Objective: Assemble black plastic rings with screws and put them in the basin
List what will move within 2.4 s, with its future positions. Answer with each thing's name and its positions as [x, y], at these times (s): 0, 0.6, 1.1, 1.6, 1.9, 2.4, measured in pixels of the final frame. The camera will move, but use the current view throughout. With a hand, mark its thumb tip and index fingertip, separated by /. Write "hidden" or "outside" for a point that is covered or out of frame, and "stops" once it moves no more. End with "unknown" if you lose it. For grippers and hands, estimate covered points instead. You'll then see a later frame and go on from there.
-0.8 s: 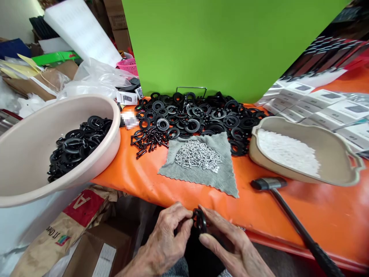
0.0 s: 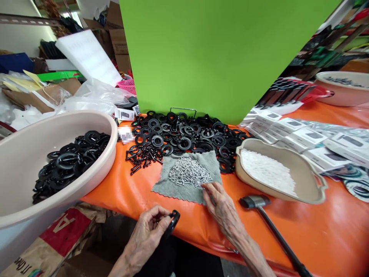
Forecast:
black plastic ring: [172, 221] [175, 219] [176, 222] [175, 222] [174, 229] [168, 263]
left hand: [175, 216]/[174, 222] [177, 213]/[175, 218] [175, 213]/[175, 222] [174, 212]/[174, 221] [174, 219]/[173, 227] [164, 252]/[164, 259]
right hand: [207, 190]/[201, 188] [195, 185]/[196, 187] [202, 189]/[199, 190] [200, 190]/[198, 188] [200, 186]/[197, 187] [182, 261]/[185, 274]

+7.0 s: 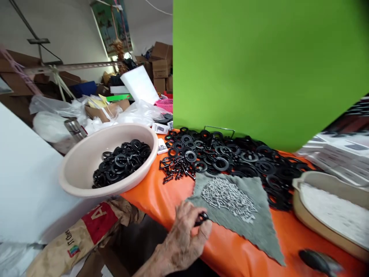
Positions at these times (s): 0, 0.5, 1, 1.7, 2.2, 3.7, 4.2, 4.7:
black plastic ring: hidden hidden hidden hidden hidden hidden [213, 230] [220, 245]
black plastic pin: hidden hidden hidden [202, 221] [212, 231] hidden hidden [257, 263]
left hand: [208, 221]/[211, 215] [133, 156]/[130, 150] [168, 183]/[170, 182] [199, 223]/[198, 230] [209, 237]/[208, 243] [205, 171]/[208, 168] [215, 240]/[215, 232] [219, 264]/[217, 227]

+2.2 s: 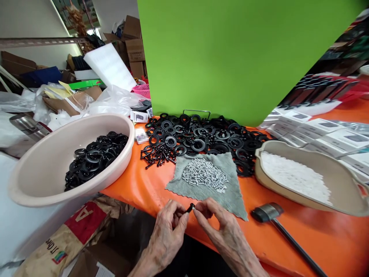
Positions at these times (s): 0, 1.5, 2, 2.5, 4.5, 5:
black plastic ring: hidden hidden [193, 206] [199, 217] stops
black plastic pin: [190, 209] hidden hidden [227, 225] [200, 213] [200, 215]
left hand: [188, 214]/[187, 219] [184, 154]/[187, 151] [195, 214]/[195, 207] [199, 233]/[197, 202] [197, 213]/[204, 216] [196, 214]/[203, 218]

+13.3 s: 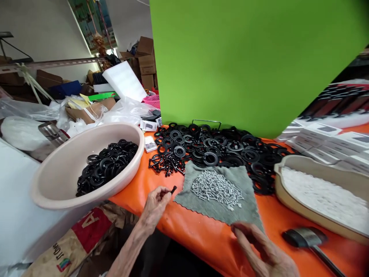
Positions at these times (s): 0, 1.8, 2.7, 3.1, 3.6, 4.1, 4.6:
black plastic pin: [173, 190] hidden [242, 258] [230, 243] [214, 228] [215, 224] [213, 229]
left hand: [170, 192]/[171, 194] [209, 158]/[210, 155] [213, 251]/[217, 225] [218, 255]/[218, 227] [208, 231]/[214, 234] [215, 240]/[215, 222] [207, 231]/[213, 233]

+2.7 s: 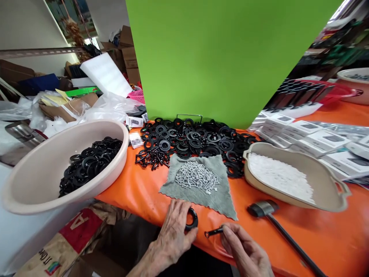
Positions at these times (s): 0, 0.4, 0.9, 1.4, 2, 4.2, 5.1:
black plastic ring: [191, 219] [191, 220] [191, 219] [190, 215] [190, 217] [190, 215] [195, 233]
black-handled mallet: [283, 232] [283, 232] [283, 232] [283, 232] [283, 232] hidden [275, 235]
black plastic pin: [214, 232] [204, 221] [192, 211] [194, 208] [192, 212] [191, 212] [190, 227]
left hand: [192, 230]/[195, 208] [196, 233]/[196, 210] [188, 214]/[193, 216] [194, 221]/[194, 205] [188, 214]/[193, 216] [186, 214]/[192, 219] [189, 231]/[193, 238]
right hand: [222, 229]/[219, 232] [211, 215]/[210, 220] [197, 213]/[195, 214] [204, 212]/[201, 212] [203, 216]/[196, 218] unknown

